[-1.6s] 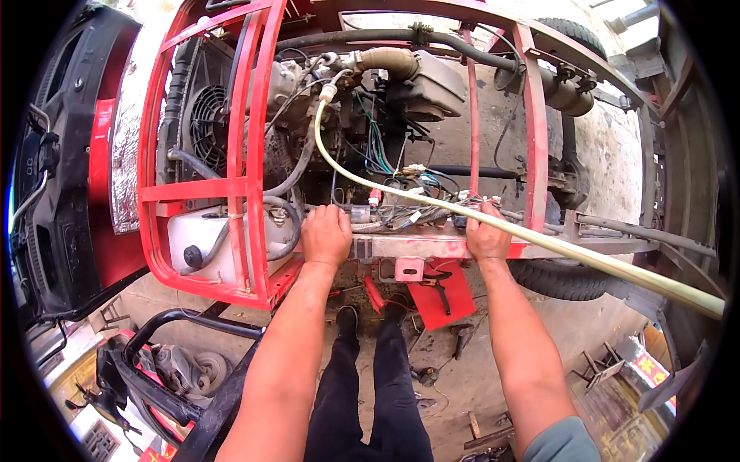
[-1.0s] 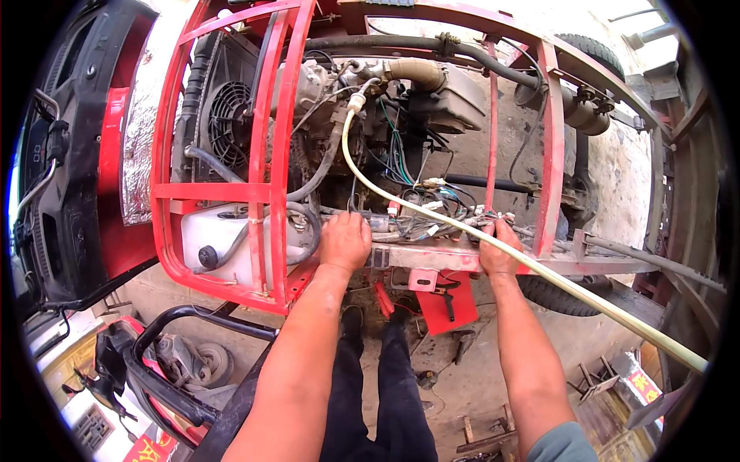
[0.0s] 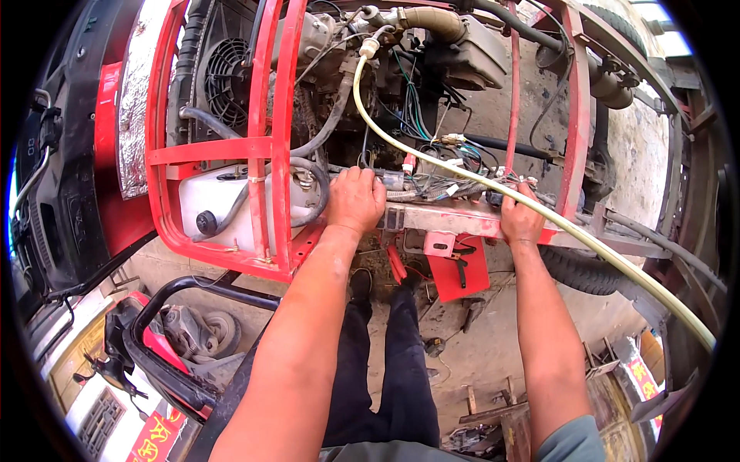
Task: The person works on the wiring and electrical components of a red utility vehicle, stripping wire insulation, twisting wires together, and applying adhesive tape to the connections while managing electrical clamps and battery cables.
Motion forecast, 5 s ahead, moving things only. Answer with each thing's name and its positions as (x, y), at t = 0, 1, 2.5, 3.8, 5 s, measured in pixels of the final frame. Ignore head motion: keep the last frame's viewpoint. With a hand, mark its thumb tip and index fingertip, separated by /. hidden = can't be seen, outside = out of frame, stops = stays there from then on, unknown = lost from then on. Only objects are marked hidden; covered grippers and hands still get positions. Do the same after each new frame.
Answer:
small white-tipped metal part: hidden hidden outside hidden (298, 456)
left hand: (376, 181)/(370, 180) (421, 275)/(416, 261) unknown
right hand: (513, 187)/(517, 191) (525, 170)/(524, 175) outside outside outside/(294, 447)

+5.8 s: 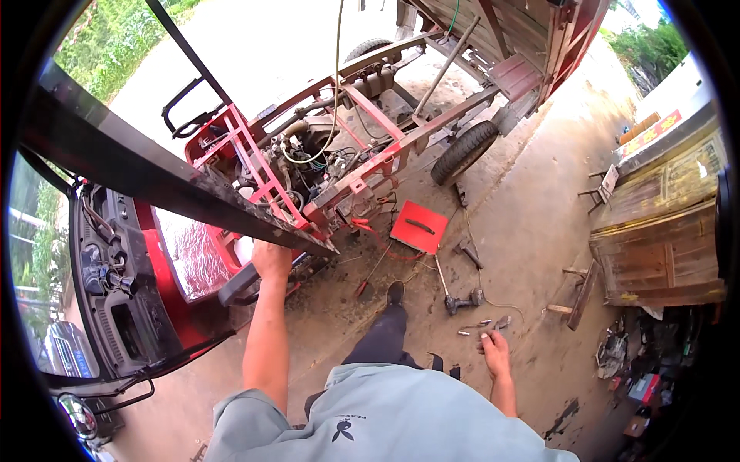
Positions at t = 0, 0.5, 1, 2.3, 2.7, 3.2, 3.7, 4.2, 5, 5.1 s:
small white-tipped metal part: (484, 336) (493, 266) (384, 87) hidden hidden hidden hidden hidden hidden hidden
left hand: (282, 238)/(279, 231) (281, 239)/(275, 233) (282, 238)/(271, 220) (278, 237)/(269, 238) (276, 240)/(271, 244) (272, 240)/(267, 243) (270, 238)/(266, 244) stops
right hand: (484, 334)/(481, 332) (492, 272)/(493, 273) (386, 91)/(383, 74) outside outside outside (448, 211)/(451, 206) (479, 242)/(484, 246) (486, 273)/(489, 277) (484, 274)/(487, 277)

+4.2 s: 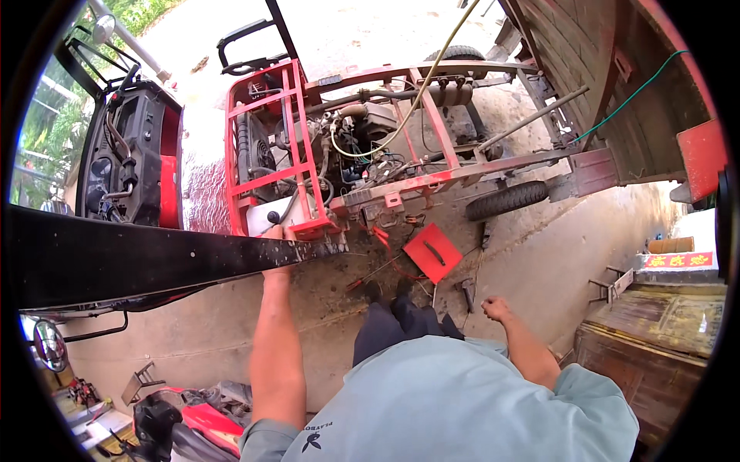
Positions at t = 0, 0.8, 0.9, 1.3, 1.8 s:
left hand: (288, 228)/(283, 237) (286, 229)/(282, 238) (284, 230)/(280, 239) (276, 233)/(273, 233) (285, 281)/(277, 277)
right hand: (482, 303)/(484, 307) (474, 334)/(474, 337) (472, 333)/(473, 336) (450, 299)/(454, 300) (433, 270)/(436, 259)

